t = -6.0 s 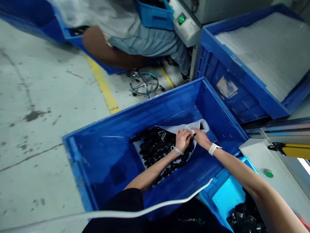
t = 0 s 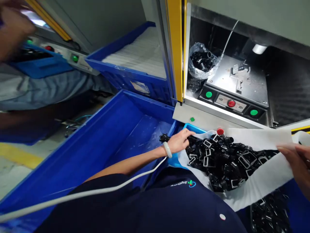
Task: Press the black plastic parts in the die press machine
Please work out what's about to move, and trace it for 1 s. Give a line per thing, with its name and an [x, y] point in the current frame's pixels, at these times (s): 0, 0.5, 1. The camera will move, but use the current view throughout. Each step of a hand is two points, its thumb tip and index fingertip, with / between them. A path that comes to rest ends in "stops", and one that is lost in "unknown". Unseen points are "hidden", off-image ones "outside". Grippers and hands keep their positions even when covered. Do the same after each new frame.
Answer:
white foam sheet: [252, 178] [247, 171] [239, 160]
pile of black plastic parts: [225, 162] [221, 159] [214, 153]
left hand: [185, 137]/[192, 133] [169, 136]/[174, 130] [209, 140]/[216, 125]

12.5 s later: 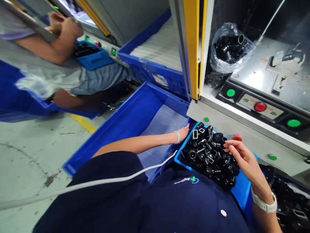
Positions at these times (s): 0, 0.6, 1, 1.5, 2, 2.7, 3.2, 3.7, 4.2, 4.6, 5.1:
black plastic housing: [290, 56] [290, 56] [290, 56] [290, 56] [290, 56] [290, 56] [290, 56] [294, 58] outside hidden hidden
black plastic housing: hidden [188, 120] [221, 115] [242, 115] [257, 114] [274, 116] [283, 118] [282, 66] [298, 49] outside outside
small black plastic insert: hidden hidden hidden hidden [247, 154] [257, 139] [262, 126] hidden hidden hidden hidden
right hand: [230, 147]/[225, 143] [263, 160]/[257, 155] [241, 166]/[237, 161] [243, 161]/[237, 160] [250, 157]/[248, 153] [261, 143]/[260, 143] [262, 129]/[260, 131] [302, 55]/[307, 59] [305, 158]/[309, 148] [274, 158]/[270, 156] [271, 158]/[267, 155]

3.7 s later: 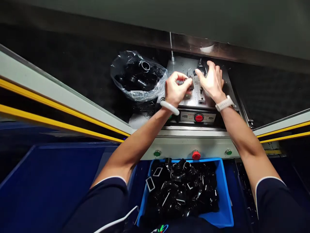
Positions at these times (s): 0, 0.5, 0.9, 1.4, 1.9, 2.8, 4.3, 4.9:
black plastic housing: [202, 69] [250, 151] hidden hidden hidden hidden hidden hidden
black plastic housing: [186, 84] [198, 63] [202, 81] [202, 81] [202, 81] [202, 81] hidden hidden
black plastic housing: hidden hidden hidden hidden hidden [185, 150] [200, 72] [200, 72]
left hand: [192, 76]/[189, 80] [202, 66]/[198, 61] [161, 144]/[162, 141] [160, 152]/[159, 144] [165, 162]/[174, 163] [179, 155]/[178, 148] [192, 84]/[191, 79] [160, 152]/[161, 142]
right hand: [203, 67]/[210, 68] [241, 154]/[241, 139] [229, 153]/[227, 152] [228, 154]/[225, 152] [216, 169]/[211, 169] [204, 161]/[205, 158] [244, 166]/[245, 154] [233, 151]/[229, 150]

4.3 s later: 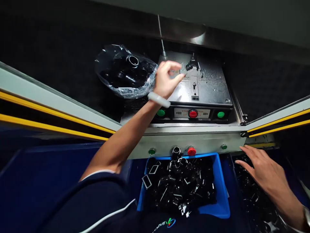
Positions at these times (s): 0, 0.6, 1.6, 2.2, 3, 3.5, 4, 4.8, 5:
black plastic housing: hidden hidden [176, 150] [187, 148] [186, 130] [179, 70] [191, 65] [191, 65] hidden
left hand: [184, 79]/[182, 74] [155, 150]/[155, 141] [171, 157]/[163, 147] [185, 154]/[177, 148] [182, 130]/[180, 127] [178, 64]/[176, 69] [182, 84]/[179, 77] [154, 149]/[154, 140] [155, 148]/[156, 140]
right hand: [238, 160]/[239, 148] [228, 146]/[225, 145] [205, 171]/[209, 172] [195, 149]/[197, 151] [202, 89]/[201, 84] [188, 55]/[191, 55] [235, 158]/[236, 147] [224, 145]/[226, 146] [225, 146]/[225, 145]

